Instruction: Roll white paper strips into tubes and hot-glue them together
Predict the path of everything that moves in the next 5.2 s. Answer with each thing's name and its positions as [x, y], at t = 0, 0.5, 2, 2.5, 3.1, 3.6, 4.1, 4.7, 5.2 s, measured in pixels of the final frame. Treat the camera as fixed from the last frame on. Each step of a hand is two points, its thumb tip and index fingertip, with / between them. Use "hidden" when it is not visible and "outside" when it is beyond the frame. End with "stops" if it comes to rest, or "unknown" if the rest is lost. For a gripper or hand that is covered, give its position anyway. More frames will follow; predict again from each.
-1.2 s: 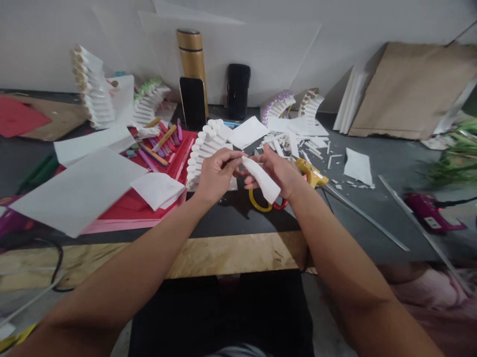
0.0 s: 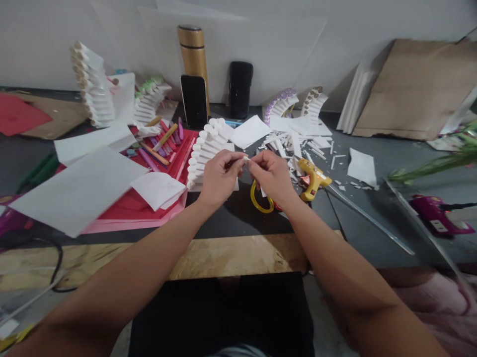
white paper strip: [247, 160] [249, 160] [249, 156] [249, 158] [247, 157] [251, 160] [248, 159] [250, 164] [254, 170]
left hand: [244, 160]/[248, 159] [248, 162]/[250, 163] [246, 162]/[257, 153] [247, 160]/[254, 158] [247, 159]/[249, 159] [250, 161]/[252, 160] [248, 160]/[252, 161] [246, 159]/[248, 160] [245, 156]/[247, 159]
right hand: [245, 162]/[253, 169] [248, 163]/[254, 169] [249, 158]/[254, 166] [248, 160]/[252, 165] [247, 162]/[251, 170] [249, 163]/[252, 170] [248, 161]/[255, 168] [248, 166]/[245, 170] [258, 142]/[249, 160]

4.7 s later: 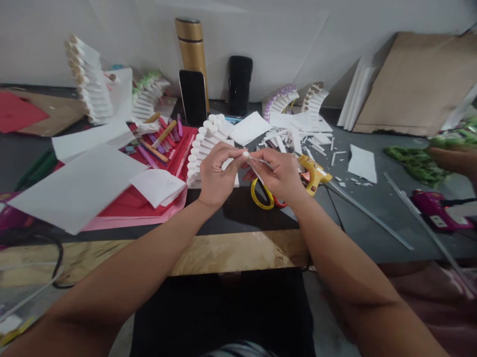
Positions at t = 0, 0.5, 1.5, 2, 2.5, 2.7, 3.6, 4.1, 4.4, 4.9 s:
right hand: [248, 161]/[245, 166] [258, 138]/[249, 156] [248, 161]/[250, 174] [249, 157]/[249, 172] [250, 158]/[249, 171] [250, 159]/[249, 171] [252, 144]/[254, 164] [245, 156]/[255, 171] [251, 157]/[253, 166] [248, 156]/[252, 164]

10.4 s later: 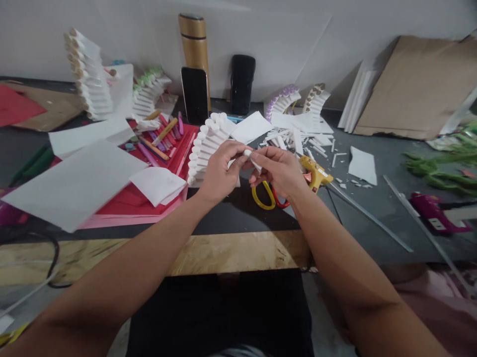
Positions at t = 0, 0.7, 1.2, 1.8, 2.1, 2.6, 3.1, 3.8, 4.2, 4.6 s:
right hand: [252, 154]/[252, 160] [247, 156]/[253, 164] [248, 157]/[249, 165] [249, 154]/[254, 162] [256, 148]/[258, 157] [253, 154]/[256, 157] [252, 155]/[257, 157] [255, 159]/[257, 161] [259, 143]/[251, 153] [252, 154]/[248, 152]

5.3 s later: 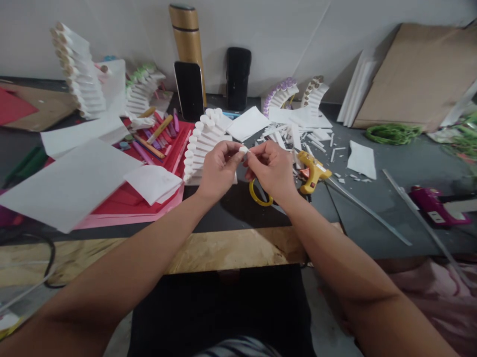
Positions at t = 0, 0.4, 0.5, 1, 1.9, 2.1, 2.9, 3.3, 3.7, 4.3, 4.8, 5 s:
white paper strip: [244, 151] [244, 150] [243, 151] [245, 155] [250, 154] [250, 155] [247, 152] [249, 155] stops
yellow hot glue gun: [315, 169] [315, 169] [315, 169] [315, 169] [315, 169] [315, 169] [315, 169] [315, 169] [308, 174] [331, 158] [324, 162] [327, 159]
left hand: [244, 153]/[243, 150] [246, 155]/[247, 149] [246, 156]/[249, 150] [249, 158]/[250, 155] [252, 159]/[246, 159] [253, 159]/[245, 162] [250, 158]/[252, 152] [248, 160]/[247, 156] [246, 162]/[248, 157] [250, 165]/[252, 161] [252, 165]/[252, 161] [251, 162]/[250, 158]
right hand: [245, 153]/[252, 159] [246, 155]/[249, 161] [246, 156]/[249, 162] [248, 154]/[251, 159] [253, 147]/[258, 159] [247, 154]/[256, 159] [248, 157]/[253, 155] [259, 147]/[263, 153] [300, 159]/[320, 177] [316, 175]/[323, 171] [311, 173]/[313, 166] [309, 174]/[312, 165]

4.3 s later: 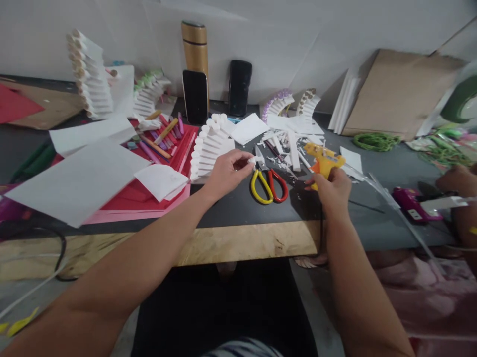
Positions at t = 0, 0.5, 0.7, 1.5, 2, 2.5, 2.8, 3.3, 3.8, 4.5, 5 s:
white paper strip: [253, 161] [254, 162] [252, 160] [247, 154] stops
yellow hot glue gun: [324, 162] [319, 164] [321, 162] [292, 157] [284, 162] [283, 162] [282, 163] [284, 162] [285, 162] [284, 162] [289, 160]
left hand: [254, 166]/[255, 164] [255, 167]/[254, 163] [254, 164]/[253, 160] [248, 158]/[246, 156] stops
right hand: [311, 177]/[317, 174] [307, 175]/[309, 168] [306, 175]/[308, 168] [280, 169]/[281, 173] [274, 174]/[275, 179] [272, 175]/[275, 176] [271, 176]/[275, 178] [273, 174]/[276, 178] [273, 174]/[276, 180] [273, 175]/[278, 183] [276, 172]/[279, 178]

